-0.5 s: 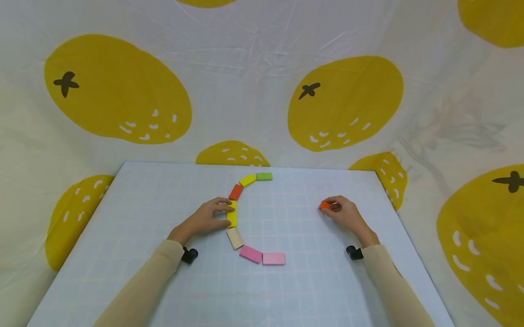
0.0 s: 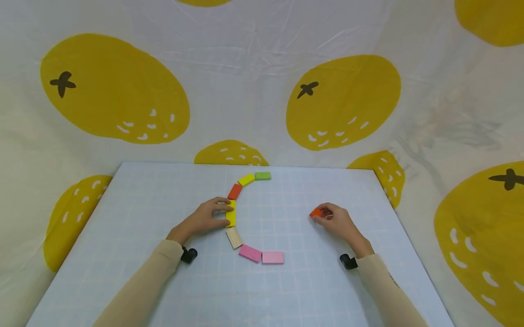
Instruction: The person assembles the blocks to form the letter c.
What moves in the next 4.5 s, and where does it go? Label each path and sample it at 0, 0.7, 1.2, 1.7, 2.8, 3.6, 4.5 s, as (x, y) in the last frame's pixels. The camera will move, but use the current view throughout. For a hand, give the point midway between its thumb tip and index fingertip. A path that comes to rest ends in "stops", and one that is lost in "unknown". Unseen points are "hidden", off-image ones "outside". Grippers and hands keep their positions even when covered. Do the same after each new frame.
orange rectangular block: (317, 213) (314, 225) (308, 235) (297, 249) (291, 255) stops
right hand: (316, 216) (313, 227) (306, 240) (296, 253) (291, 258) stops

